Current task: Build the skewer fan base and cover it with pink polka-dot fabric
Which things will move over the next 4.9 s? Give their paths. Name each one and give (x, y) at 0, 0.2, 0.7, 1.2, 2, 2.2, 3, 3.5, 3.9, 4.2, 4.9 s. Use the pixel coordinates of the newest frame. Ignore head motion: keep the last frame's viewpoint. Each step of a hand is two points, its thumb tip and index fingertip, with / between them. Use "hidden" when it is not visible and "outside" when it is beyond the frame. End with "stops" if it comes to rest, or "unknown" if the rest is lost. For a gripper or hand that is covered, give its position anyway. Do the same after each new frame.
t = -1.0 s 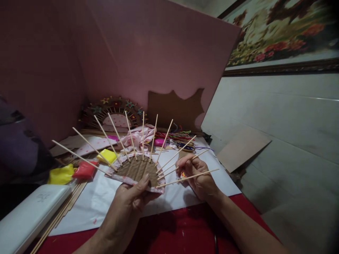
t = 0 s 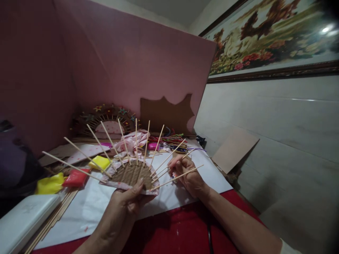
cardboard fan base with skewers: (132, 176) (131, 177) (131, 176) (132, 176) (131, 178) (131, 177) (131, 177) (129, 176) (130, 175) (120, 170) (128, 173)
left hand: (147, 182)/(148, 181) (146, 181)/(148, 181) (147, 182)/(147, 176) (148, 184)/(147, 180) (147, 182)/(151, 179) (147, 181)/(150, 180) (146, 182)/(149, 181) (146, 181)/(148, 177) (145, 181)/(148, 178) (137, 176)/(137, 177) (145, 177)/(147, 173)
right hand: (176, 162)/(172, 167) (177, 162)/(173, 167) (176, 161)/(172, 167) (177, 161)/(173, 167) (176, 161)/(172, 168) (176, 161)/(173, 167) (177, 162)/(173, 167) (176, 164)/(172, 169) (175, 163)/(171, 166) (185, 151)/(180, 145) (172, 171)/(171, 169)

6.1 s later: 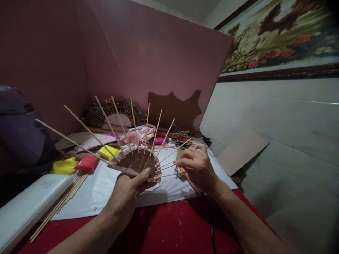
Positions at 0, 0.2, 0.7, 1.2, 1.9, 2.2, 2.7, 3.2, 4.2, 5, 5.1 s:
left hand: (154, 166)/(154, 160) (154, 167)/(154, 159) (153, 167)/(154, 162) (154, 169)/(155, 168) (156, 175)/(153, 170) (157, 176)/(152, 171) (154, 174)/(151, 172) (157, 176)/(152, 171) (157, 175)/(154, 170) (161, 176)/(156, 160) (161, 176)/(156, 160)
right hand: (180, 160)/(174, 166) (179, 160)/(174, 166) (179, 160)/(175, 165) (180, 160)/(174, 165) (179, 160)/(174, 166) (180, 160)/(175, 166) (180, 160)/(175, 166) (180, 160)/(174, 166) (180, 160)/(174, 165) (172, 167)/(172, 166) (173, 167)/(172, 168)

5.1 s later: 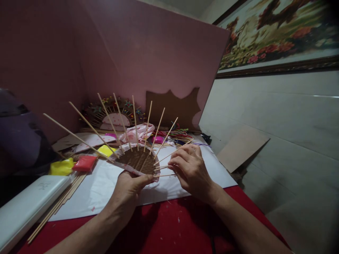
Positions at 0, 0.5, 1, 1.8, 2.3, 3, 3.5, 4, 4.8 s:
cardboard fan base with skewers: (136, 160) (138, 161) (138, 161) (132, 159) (130, 158) stops
short wooden stick: (165, 167) (166, 168) (165, 168) (166, 167) (162, 173) (163, 172) (162, 172) stops
left hand: (158, 174)/(153, 159) (158, 176)/(157, 164) (158, 175)/(157, 165) (153, 170)/(150, 168) (147, 166)/(147, 168) (143, 165)/(145, 165) (145, 164)/(147, 164) stops
right hand: (170, 166)/(170, 166) (170, 165)/(170, 167) (169, 165)/(169, 167) (179, 166)/(175, 166) (170, 175)/(165, 175) (171, 177)/(167, 176) (170, 177)/(165, 175) (170, 177)/(164, 176) (169, 178)/(163, 177)

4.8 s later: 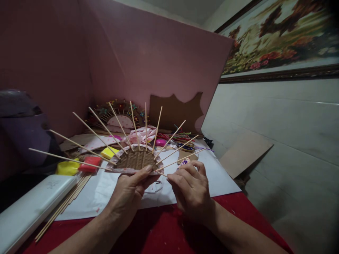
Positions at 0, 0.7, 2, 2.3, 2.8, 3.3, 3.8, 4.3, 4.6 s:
cardboard fan base with skewers: (136, 159) (135, 160) (129, 159) (129, 158) (127, 158) (130, 158) (138, 160) (140, 161) (141, 162)
short wooden stick: (165, 176) (165, 175) (187, 152) (189, 153) (186, 150) hidden hidden hidden hidden
left hand: (152, 166)/(154, 168) (152, 166)/(154, 168) (145, 163)/(147, 163) (146, 164)/(147, 163) (144, 163)/(146, 163) (147, 163)/(148, 164) (155, 167)/(158, 164) (155, 167)/(161, 165) (156, 166)/(162, 165)
right hand: (174, 182)/(168, 180) (173, 181)/(169, 179) (196, 155)/(193, 156) (199, 154)/(197, 157) (192, 153)/(190, 153) (169, 165)/(165, 164) (174, 161)/(172, 168) stops

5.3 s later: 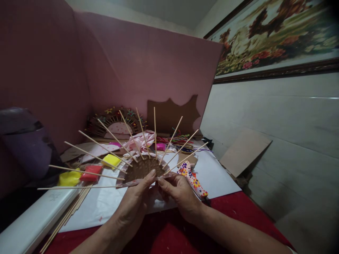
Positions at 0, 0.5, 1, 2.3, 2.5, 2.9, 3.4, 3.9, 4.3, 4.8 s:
cardboard fan base with skewers: (144, 170) (153, 164) (155, 166) (150, 162) (150, 163) (149, 162) (148, 161) (153, 165) (154, 164) (148, 170)
left hand: (157, 172)/(166, 176) (150, 168)/(154, 173) (153, 170)/(159, 174) (148, 167)/(149, 172) (148, 168)/(150, 172) (148, 167)/(148, 169) (146, 167)/(147, 167) (155, 172)/(156, 175) (154, 170)/(159, 177) (157, 171)/(160, 167)
right hand: (159, 179)/(159, 188) (166, 170)/(163, 178) (161, 174)/(154, 182) (158, 185)/(164, 188) (158, 186)/(162, 189) (165, 175)/(167, 185) (180, 159)/(181, 169) (182, 157)/(177, 160) (180, 158)/(180, 163) (176, 161)/(176, 166)

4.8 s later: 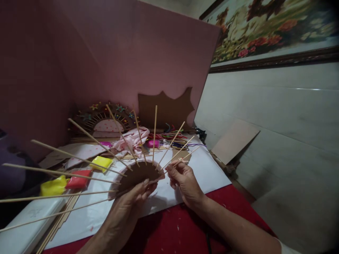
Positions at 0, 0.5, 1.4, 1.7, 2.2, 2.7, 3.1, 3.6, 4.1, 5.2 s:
cardboard fan base with skewers: (139, 176) (138, 175) (134, 172) (135, 172) (134, 171) (133, 172) (128, 171) (127, 171) (126, 172) (124, 171)
left hand: (149, 178)/(153, 172) (150, 179)/(157, 182) (145, 177)/(153, 176) (146, 177)/(152, 177) (140, 180)/(142, 176) (143, 178)/(147, 180) (141, 176)/(144, 178) (140, 176)/(143, 177) stops
right hand: (169, 165)/(169, 168) (168, 166)/(170, 170) (161, 175)/(159, 176) (162, 175)/(159, 177) (166, 174)/(163, 182) (165, 173)/(165, 187) (162, 174)/(160, 179) (167, 181)/(164, 184) (161, 175)/(163, 182) (164, 177)/(162, 189)

